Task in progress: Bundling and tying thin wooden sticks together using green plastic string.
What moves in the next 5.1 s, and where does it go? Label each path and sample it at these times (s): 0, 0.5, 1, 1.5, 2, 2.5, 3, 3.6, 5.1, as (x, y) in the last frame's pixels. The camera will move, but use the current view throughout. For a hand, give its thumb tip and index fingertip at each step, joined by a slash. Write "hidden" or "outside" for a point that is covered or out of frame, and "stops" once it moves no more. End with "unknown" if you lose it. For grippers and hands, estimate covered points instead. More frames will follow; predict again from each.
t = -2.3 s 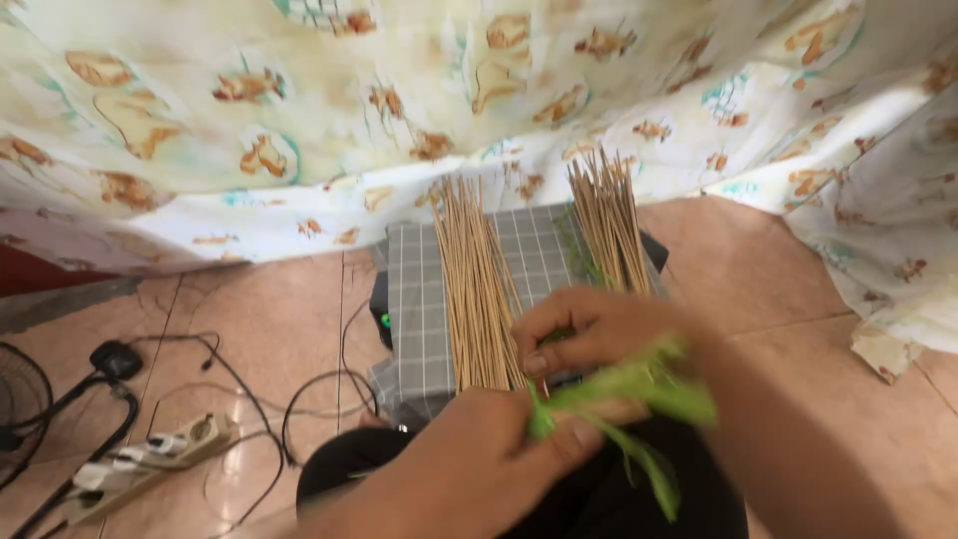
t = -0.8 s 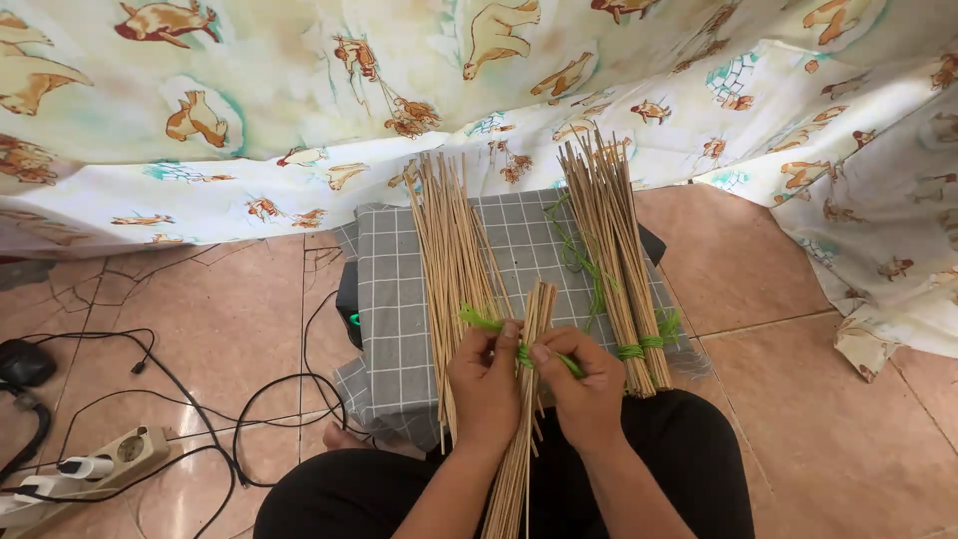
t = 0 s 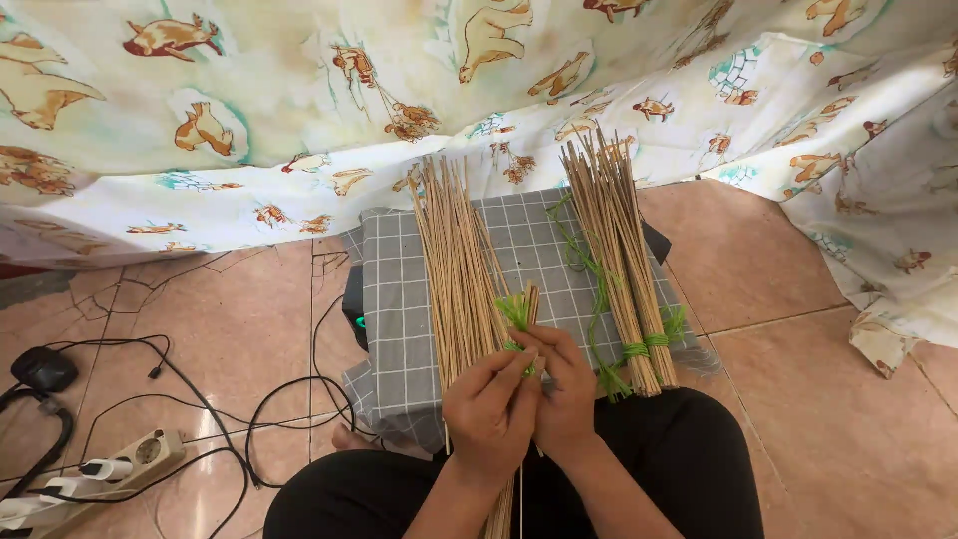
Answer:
green plastic string: (519, 332) (539, 384) (536, 383) (535, 372) (541, 375) (537, 376) (558, 363) (545, 354) (523, 346)
left hand: (530, 377)/(531, 356) (541, 328)/(521, 325) (516, 339)/(504, 360) (503, 332)/(495, 351) (499, 344)/(510, 323) (510, 341)/(515, 354) (534, 362)/(551, 357) (535, 363)/(541, 356) (509, 358)/(527, 362)
right hand: (518, 373)/(512, 335) (531, 367)/(531, 356) (535, 378)/(525, 350) (528, 371)/(518, 349) (537, 354)/(516, 339) (536, 362)/(523, 351) (565, 343)/(549, 335) (553, 329)/(540, 338) (546, 359)/(548, 303)

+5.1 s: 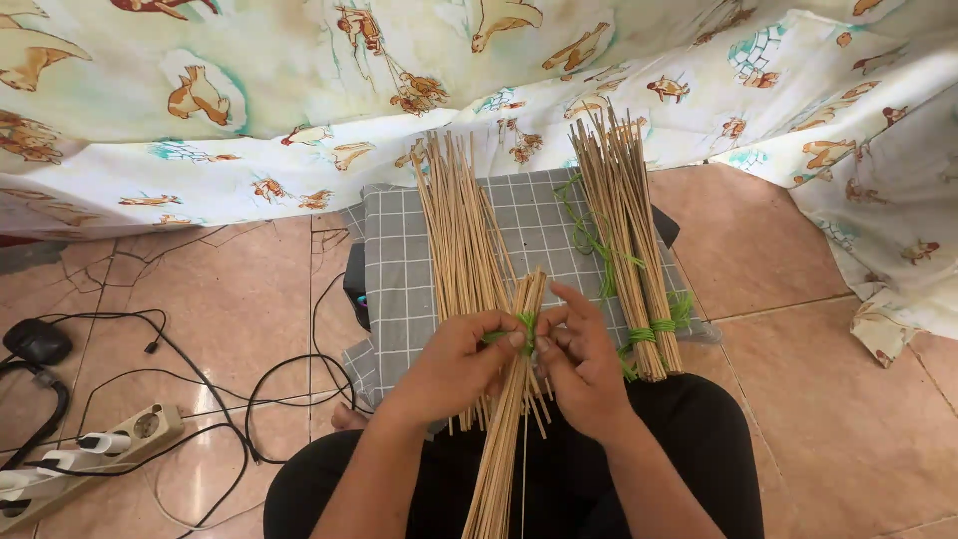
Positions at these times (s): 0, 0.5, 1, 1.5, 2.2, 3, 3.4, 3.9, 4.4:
green plastic string: (525, 328) (525, 330) (523, 340) (516, 337) (542, 342) (548, 345) stops
left hand: (511, 340)/(529, 345) (518, 328)/(530, 336) (509, 328)/(508, 325) (498, 322)/(499, 322) (557, 361)/(559, 361) (570, 384)/(563, 372) (573, 386)/(567, 377) (574, 388)/(563, 381) (571, 383)/(565, 373)
right hand: (548, 342)/(552, 286) (536, 330)/(533, 325) (543, 349)/(548, 363) (561, 331)/(562, 312) (581, 294)/(576, 276) (570, 303)/(570, 266) (577, 301)/(577, 267) (575, 299)/(570, 279) (588, 297)/(574, 266)

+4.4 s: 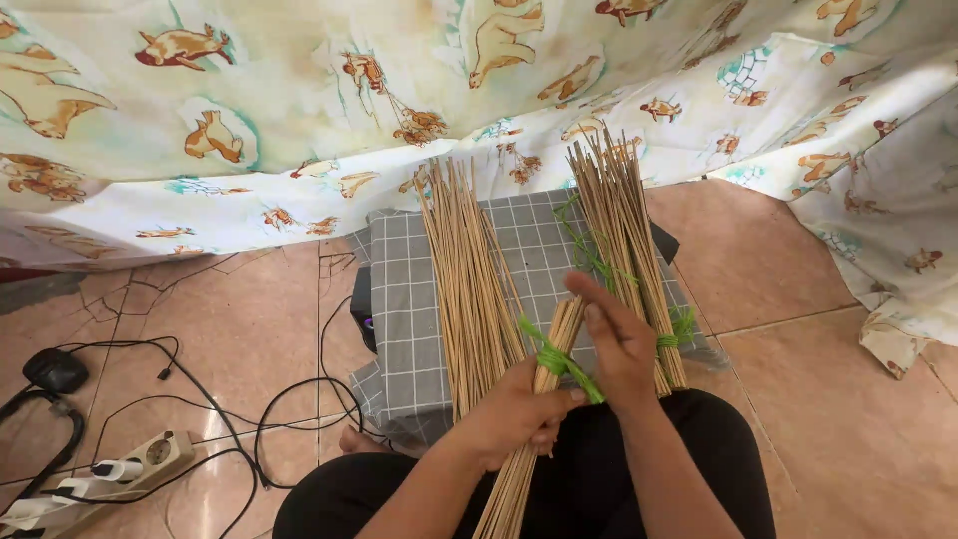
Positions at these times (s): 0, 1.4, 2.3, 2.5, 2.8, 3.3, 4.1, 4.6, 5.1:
bundle of thin wooden sticks: (521, 455) (526, 467) (669, 268) (659, 246) (626, 247) (632, 256) stops
bundle of thin wooden sticks: (472, 296) (472, 296) (472, 296) (472, 296) (476, 301) (478, 306) (484, 307) stops
green plastic string: (554, 361) (555, 377) (718, 401) (685, 342) (647, 318) (658, 322) stops
left hand: (575, 400)/(568, 389) (576, 411)/(546, 359) (503, 326)/(469, 293) (459, 330)/(439, 314) (468, 341)/(440, 323) (460, 343)/(449, 352) (478, 354)/(476, 354) (475, 352)/(470, 342) (479, 347)/(476, 349)
right hand: (589, 313)/(574, 283) (609, 328)/(559, 306) (712, 420)/(728, 351) (679, 358)/(702, 315) (642, 333)/(666, 296) (520, 376)/(541, 348) (507, 370)/(511, 342) (502, 381)/(503, 340) (491, 392)/(506, 345)

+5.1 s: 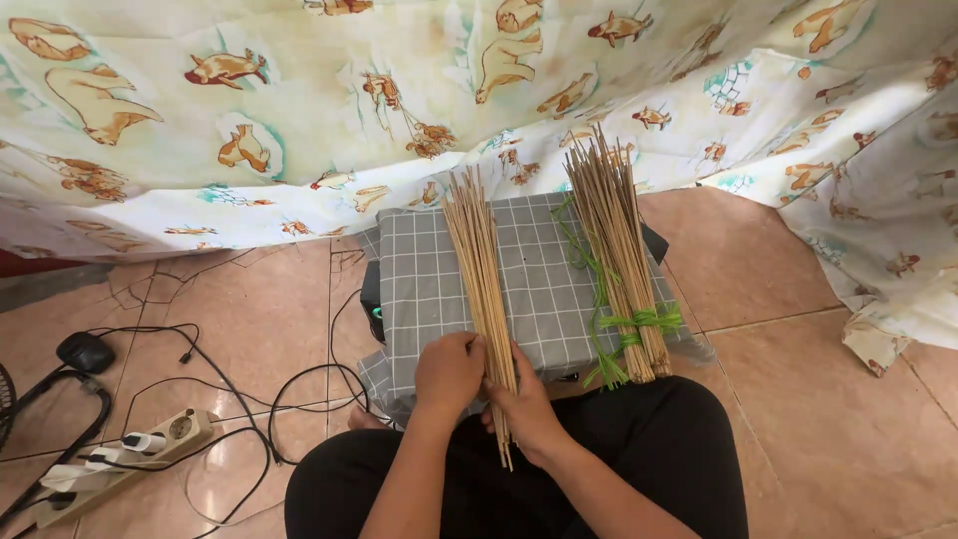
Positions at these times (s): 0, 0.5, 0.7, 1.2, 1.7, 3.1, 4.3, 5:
bundle of thin wooden sticks: (485, 307) (469, 309) (450, 268) (465, 189) (472, 175) (474, 210) (375, 372) (415, 369)
green plastic string: (591, 269) (591, 269) (591, 269) (591, 269) (591, 269) (591, 269) (587, 275) (552, 275)
left hand: (478, 343)/(475, 345) (487, 324)/(493, 313) (493, 314)/(491, 309) (484, 256)/(471, 249) (497, 268)/(493, 270) (543, 319)/(550, 314) (490, 338)/(496, 340) (519, 350)/(527, 315)
right hand: (488, 384)/(503, 341) (496, 428)/(495, 364) (496, 426)/(498, 362) (543, 364)/(537, 339) (531, 378)/(524, 356) (513, 394)/(536, 325) (600, 312)/(589, 311) (570, 306)/(564, 300)

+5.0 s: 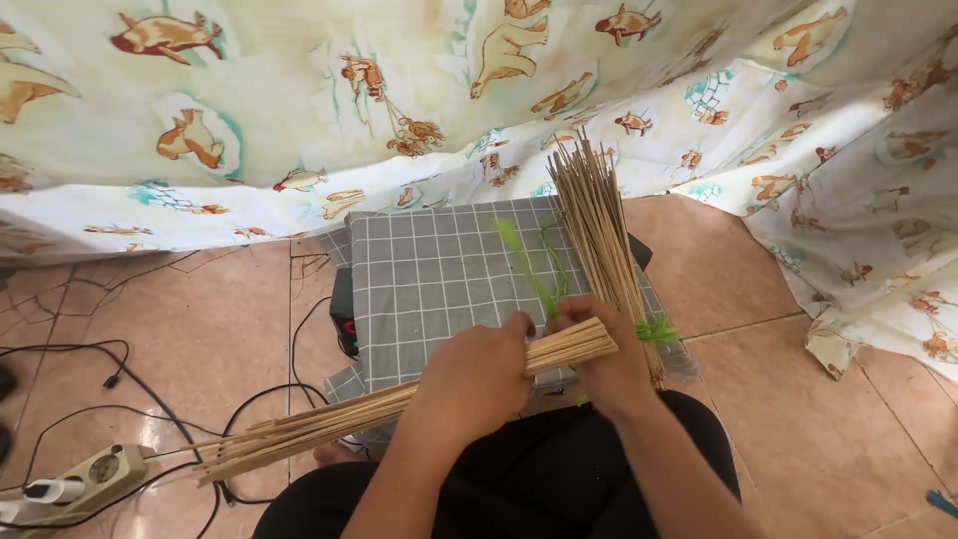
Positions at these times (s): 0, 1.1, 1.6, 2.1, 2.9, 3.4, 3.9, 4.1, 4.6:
bundle of thin wooden sticks: (404, 400) (456, 408) (333, 342) (324, 340) (296, 341) (333, 368) (394, 380) (406, 381) (430, 363)
green plastic string: (542, 284) (639, 359) (625, 443) (650, 428) (681, 447) (711, 443) (699, 457) (702, 468) (666, 393)
left hand: (512, 368)/(517, 328) (546, 431)/(587, 357) (519, 347)/(525, 303) (496, 320)/(525, 274) (510, 335)/(534, 296) (534, 360)/(586, 263) (563, 376)/(639, 281) (582, 384)/(648, 311) (566, 311)/(576, 286)
right hand: (559, 317)/(552, 311) (654, 328)/(651, 275) (646, 393)/(593, 286) (636, 387)/(605, 377) (660, 360)/(631, 358) (664, 370)/(647, 393) (680, 375)/(663, 369) (667, 381)/(657, 332) (593, 385)/(573, 348)

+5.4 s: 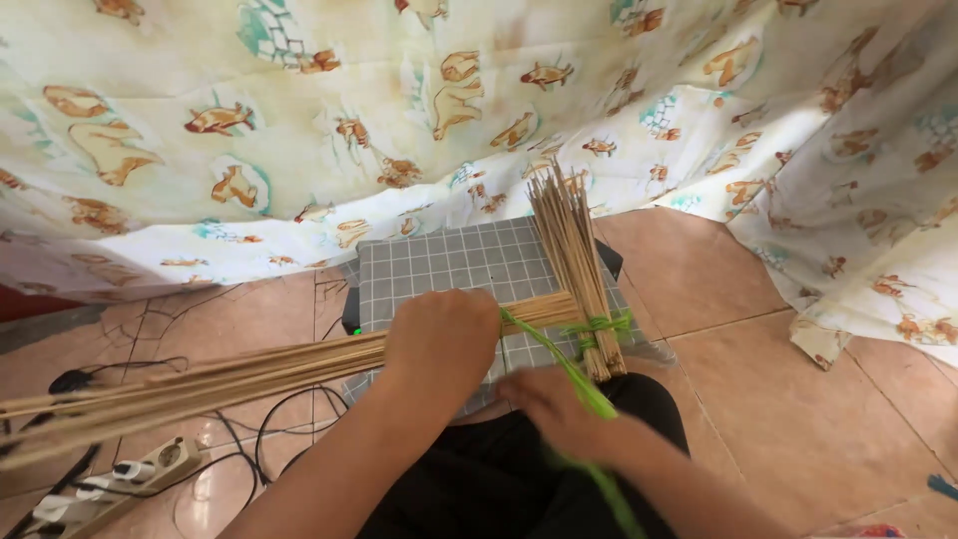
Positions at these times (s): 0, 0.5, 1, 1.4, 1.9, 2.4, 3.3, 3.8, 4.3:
bundle of thin wooden sticks: (307, 367) (332, 370) (269, 358) (293, 368) (245, 355) (281, 384) (250, 386) (320, 407) (249, 385)
green plastic string: (566, 367) (592, 367) (535, 372) (558, 394) (497, 386) (552, 372) (489, 386) (564, 379) (531, 365)
left hand: (466, 314)/(468, 324) (503, 340)/(498, 359) (455, 343)/(452, 351) (499, 375)/(490, 388) (424, 304)/(419, 312) (457, 332)/(454, 342) (428, 321)/(423, 326) (483, 354)/(472, 348) (444, 322)/(441, 327)
right hand: (514, 391)/(502, 377) (555, 338)/(531, 338) (577, 393)/(565, 374) (577, 285)/(570, 270) (564, 481)/(562, 479) (520, 412)/(517, 406) (553, 496)/(550, 484) (539, 370)/(529, 373) (627, 416)/(623, 397)

